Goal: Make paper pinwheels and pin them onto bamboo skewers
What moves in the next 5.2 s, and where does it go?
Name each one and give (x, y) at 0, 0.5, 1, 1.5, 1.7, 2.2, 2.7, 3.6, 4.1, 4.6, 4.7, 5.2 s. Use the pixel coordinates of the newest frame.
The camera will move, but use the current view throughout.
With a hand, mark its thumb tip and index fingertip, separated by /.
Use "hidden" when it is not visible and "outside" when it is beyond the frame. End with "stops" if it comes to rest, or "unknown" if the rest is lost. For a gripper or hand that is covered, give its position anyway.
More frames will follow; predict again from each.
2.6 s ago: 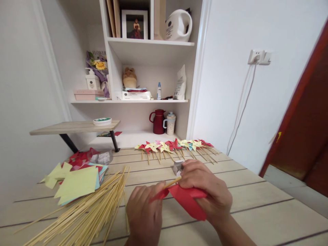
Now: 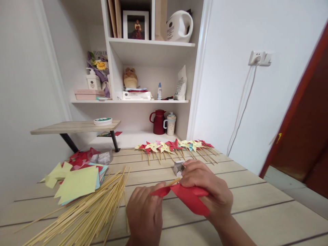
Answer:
red paper pinwheel: (186, 194) (188, 196) (188, 195) (188, 194) (188, 193) (188, 195) (191, 202) (191, 196) (190, 194) (187, 190) (179, 182) (149, 163)
bamboo skewer: (168, 184) (170, 181) (174, 182) (174, 182) (173, 182) (173, 185) (170, 193) (171, 193) (169, 189) (169, 187) (167, 182) (155, 187)
left hand: (157, 193)/(166, 187) (169, 186)/(172, 189) (168, 190)/(174, 190) (165, 190)/(168, 208) (164, 190)/(169, 204) (158, 195)/(165, 187) (161, 197)/(165, 191) (163, 198)/(166, 190) (162, 193)/(166, 186) (160, 191)/(164, 186) (157, 189)/(163, 182) (152, 172)/(154, 175)
right hand: (189, 188)/(183, 188) (195, 190)/(184, 187) (194, 188)/(185, 185) (195, 188)/(185, 186) (194, 187)/(185, 187) (191, 186)/(184, 188) (198, 190)/(186, 182) (189, 187)/(183, 186) (187, 186)/(181, 179) (187, 187)/(184, 176) (183, 187)/(187, 172) (188, 154)/(184, 157)

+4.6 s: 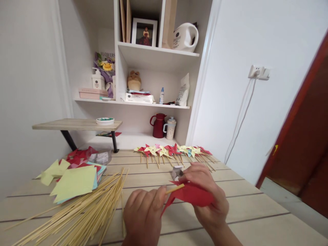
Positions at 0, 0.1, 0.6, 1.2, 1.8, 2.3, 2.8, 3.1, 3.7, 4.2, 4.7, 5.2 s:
red paper pinwheel: (189, 194) (181, 186) (149, 165) (144, 164) (156, 168) (166, 173) (166, 173) (166, 172) (142, 163) (143, 164) (146, 161) (148, 156)
bamboo skewer: (170, 191) (167, 186) (155, 190) (143, 195) (150, 200) (155, 203) (155, 203) (156, 203) (143, 194) (145, 193) (148, 189) (153, 181)
left hand: (161, 194)/(165, 189) (158, 192)/(163, 186) (153, 175)/(154, 178) (148, 175)/(149, 179) (158, 179)/(159, 183) (166, 185)/(167, 189) (167, 185)/(168, 189) (166, 185)/(168, 189) (145, 175)/(147, 176) (147, 173)/(148, 176) (152, 178)/(152, 180) (147, 176)/(150, 179)
right hand: (188, 191)/(187, 180) (185, 192)/(189, 177) (189, 159)/(185, 162) (150, 195)/(150, 195) (175, 165)/(175, 166) (171, 168)/(173, 172) (173, 166)/(174, 176) (176, 164)/(176, 177) (151, 191)/(150, 191) (140, 207)/(142, 205) (145, 196)/(146, 203) (151, 188)/(151, 195)

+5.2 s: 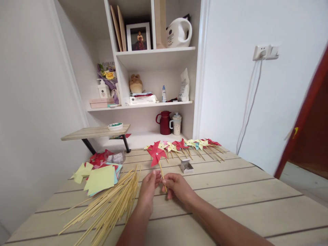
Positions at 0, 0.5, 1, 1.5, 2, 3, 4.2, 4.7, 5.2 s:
red paper pinwheel: (156, 153) (156, 152) (155, 154) (153, 156) (149, 160) (150, 160) (155, 152) stops
left hand: (157, 170)/(160, 173) (159, 171)/(162, 174) (156, 170)/(157, 174) (142, 165)/(142, 166) (144, 165)/(144, 171) (145, 165)/(144, 172) (148, 165)/(154, 171) (148, 165)/(151, 171) (156, 167)/(157, 173)

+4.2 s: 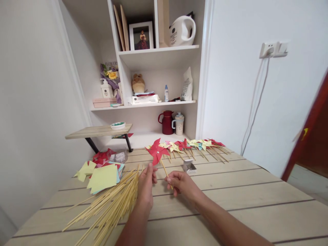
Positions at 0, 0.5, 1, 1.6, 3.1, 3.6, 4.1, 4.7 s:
red paper pinwheel: (157, 152) (157, 152) (157, 152) (167, 144) (194, 136) (199, 139) (197, 143) (197, 143)
bamboo skewer: (166, 172) (165, 172) (166, 173) (171, 165) (202, 152) (207, 150) (204, 152) hidden
left hand: (151, 164)/(157, 171) (150, 165)/(153, 170) (158, 167)/(159, 173) (160, 169)/(164, 179) unknown
right hand: (166, 178)/(168, 184) (165, 178)/(167, 184) (165, 178)/(167, 184) (170, 170)/(168, 171) (203, 151)/(205, 150) (208, 153)/(210, 153) (210, 143)/(211, 150) (164, 181)/(165, 187)

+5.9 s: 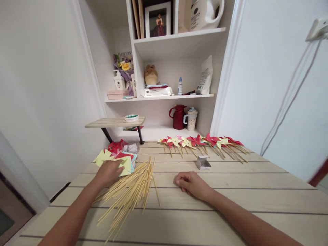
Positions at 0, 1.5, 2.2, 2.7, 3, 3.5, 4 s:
yellow paper square: (120, 165) (192, 160) (190, 169) (187, 166) (182, 161) (183, 162) (180, 166)
left hand: (122, 167)/(123, 162) (189, 173)/(195, 169) (177, 162)/(182, 165) (178, 165)/(178, 167) (175, 162)/(175, 165) (179, 164)/(179, 162) (181, 165)/(183, 162)
right hand: (176, 183)/(179, 188) (195, 162)/(192, 153) (190, 167)/(188, 161) (191, 168)/(189, 159) (193, 165)/(192, 156) (193, 163)/(191, 158) (189, 167)/(189, 164)

